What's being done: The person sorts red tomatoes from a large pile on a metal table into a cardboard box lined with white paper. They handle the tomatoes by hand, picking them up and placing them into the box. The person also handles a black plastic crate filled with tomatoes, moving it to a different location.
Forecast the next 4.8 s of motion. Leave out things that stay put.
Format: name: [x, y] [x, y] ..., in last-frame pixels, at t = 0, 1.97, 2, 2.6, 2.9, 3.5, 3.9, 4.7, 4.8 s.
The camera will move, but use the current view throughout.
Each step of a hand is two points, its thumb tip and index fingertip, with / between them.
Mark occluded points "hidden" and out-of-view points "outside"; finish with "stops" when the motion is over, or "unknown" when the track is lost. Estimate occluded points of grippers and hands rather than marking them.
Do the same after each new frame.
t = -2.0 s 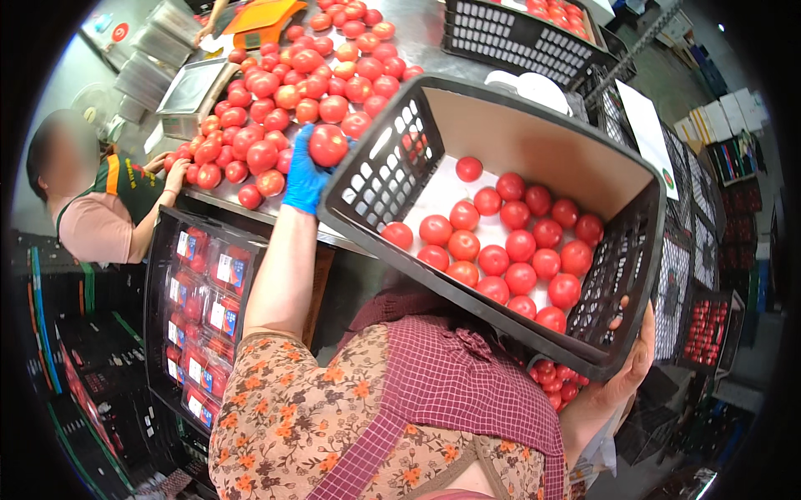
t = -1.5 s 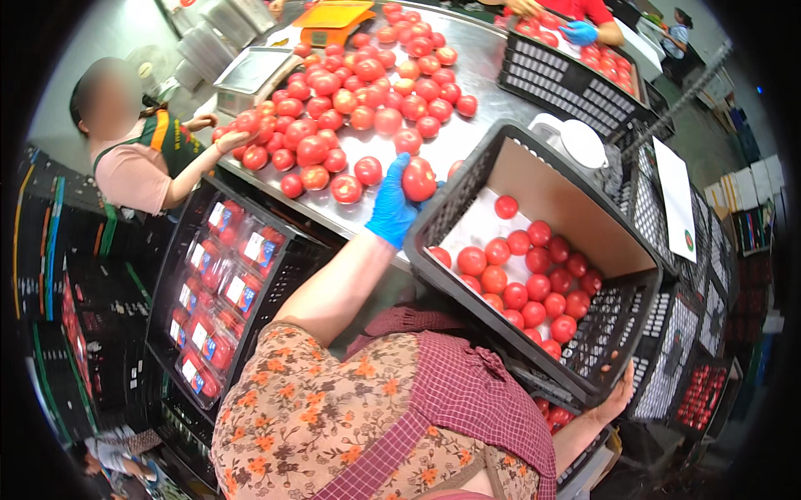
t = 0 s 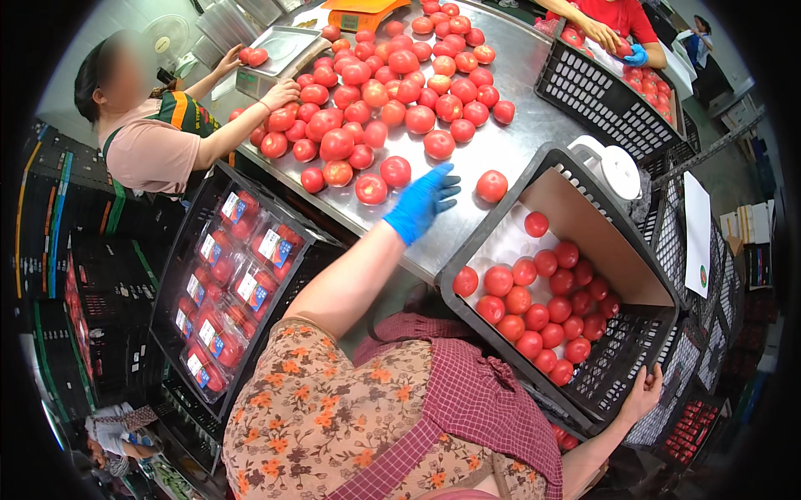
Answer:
red tomato: hidden hidden hidden [613, 225] [616, 231] [604, 198] [606, 207] [613, 209] [613, 210]
orange-red tomato: hidden hidden hidden [648, 240] [646, 248] [638, 247] [629, 247] [634, 252] [634, 253]
left hand: [446, 169]/[453, 166] [588, 228]/[580, 217] [588, 226]/[580, 215] [607, 233]/[616, 197] [604, 261]/[623, 207] [612, 228]/[604, 172] [608, 237]/[606, 178] [616, 236]/[614, 186] [615, 239]/[614, 188]
right hand: [645, 371]/[654, 365] [535, 276]/[543, 245] [535, 275]/[544, 246] [674, 253]/[636, 215] [672, 263]/[640, 225] [646, 259]/[633, 232] [630, 256]/[630, 235] [629, 260]/[636, 240] [628, 261]/[636, 241]

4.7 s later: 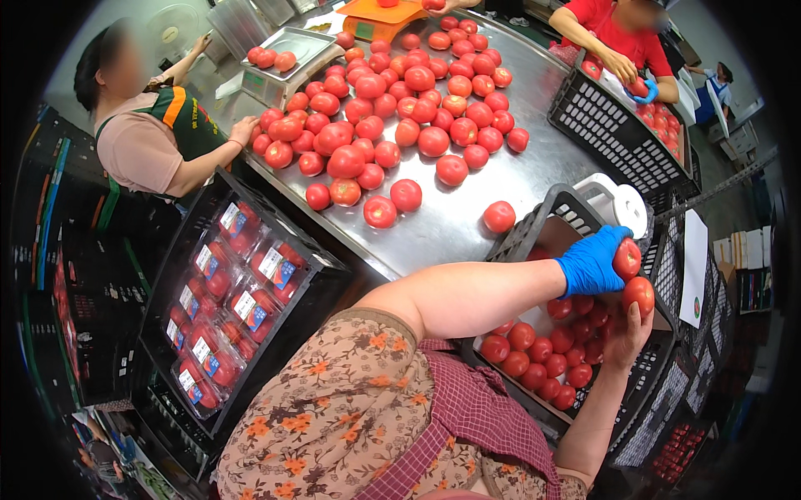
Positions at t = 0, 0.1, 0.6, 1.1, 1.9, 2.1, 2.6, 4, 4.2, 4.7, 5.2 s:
red tomato: [626, 259] [626, 259] [618, 261] [613, 250] [596, 254] [584, 267] [582, 270] [413, 168] stops
orange-red tomato: [638, 296] [638, 297] [632, 299] [628, 297] [630, 293] [626, 288] [624, 286] hidden hidden hidden hidden
orange-red tomato: [518, 279] [518, 279] [518, 279] [518, 279] [518, 279] [518, 279] [518, 279] [538, 276] [612, 305] [629, 319] [623, 309]
red tomato: hidden hidden hidden hidden hidden hidden hidden hidden [586, 302] [603, 308] [608, 293]
left hand: [624, 282]/[626, 232] [622, 285]/[626, 234] [613, 286]/[620, 235] [613, 282]/[630, 228] [608, 225]/[612, 259] [606, 234]/[606, 255] [616, 252]/[610, 261] [499, 170]/[504, 159] [586, 304]/[599, 265] [591, 327]/[611, 285] [608, 293]/[614, 269]
right hand: [634, 305]/[641, 284] [632, 305]/[641, 285] [619, 303]/[637, 282] [607, 305]/[643, 279] [657, 302]/[619, 284] [651, 298]/[613, 282] [653, 295]/[617, 278] [529, 282]/[527, 273] [636, 311]/[593, 286] [657, 333]/[621, 297] [647, 318]/[619, 303]

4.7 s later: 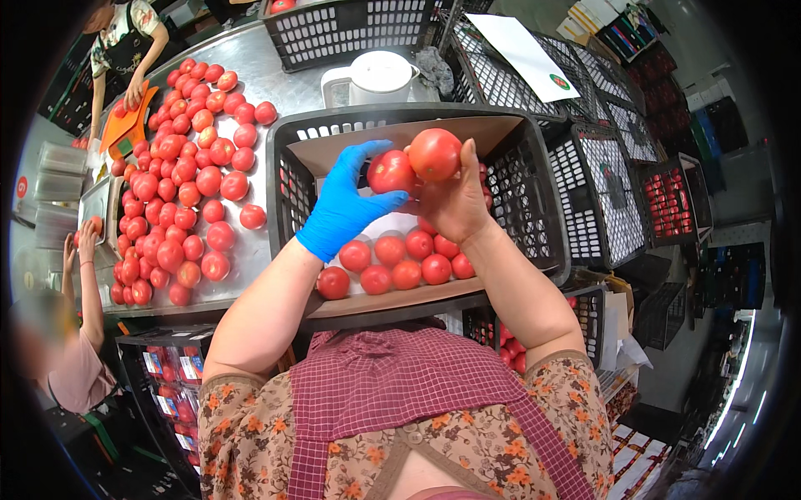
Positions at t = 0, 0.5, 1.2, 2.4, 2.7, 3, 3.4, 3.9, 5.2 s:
orange-red tomato: [434, 155] [427, 150] [418, 149] [415, 164] [504, 125] [604, 167] [535, 161] hidden hidden
red tomato: [390, 174] [380, 155] [370, 150] [361, 174] [339, 180] [239, 165] [248, 230] [259, 212] [259, 212]
left hand: [401, 198]/[387, 148] [373, 160]/[377, 133] [341, 133]/[376, 136] [375, 158]/[383, 149] [350, 145]/[366, 146] [245, 137]/[263, 129] [252, 214]/[263, 212] [257, 209]/[271, 205] [311, 173]/[287, 153]
right hand: [477, 139]/[409, 146] [460, 136]/[419, 152] [445, 137]/[411, 154] [438, 160]/[408, 165] [541, 113]/[500, 106] [630, 170]/[596, 145] [556, 150]/[529, 154] [522, 140]/[494, 152] [464, 130]/[442, 142]

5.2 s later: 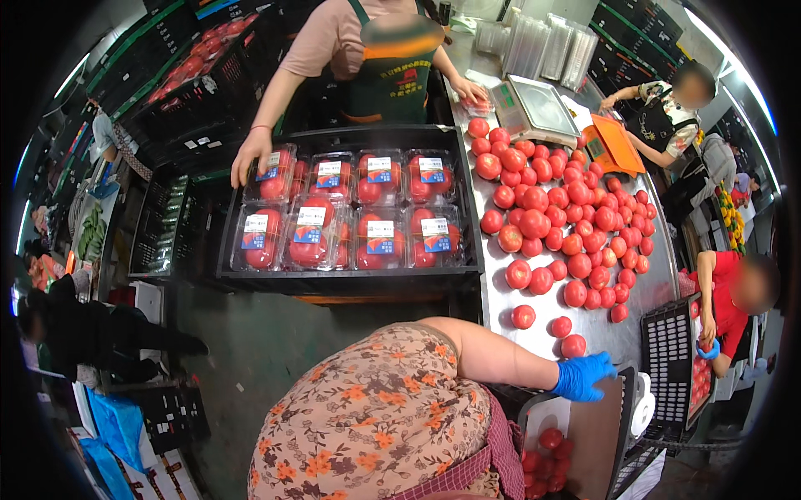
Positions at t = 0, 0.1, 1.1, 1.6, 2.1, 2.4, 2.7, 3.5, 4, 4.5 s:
left hand: [598, 388]/[613, 367] [591, 399]/[610, 376] [585, 403]/[604, 386] [587, 374]/[604, 360] [609, 431]/[620, 424] [582, 435]/[588, 426] [585, 430]/[584, 426] [581, 431]/[580, 424] [574, 431]/[573, 423] [589, 446]/[608, 425]
right hand: [596, 474]/[587, 460] [594, 475]/[586, 462] outside outside outside [536, 473]/[564, 461] unknown

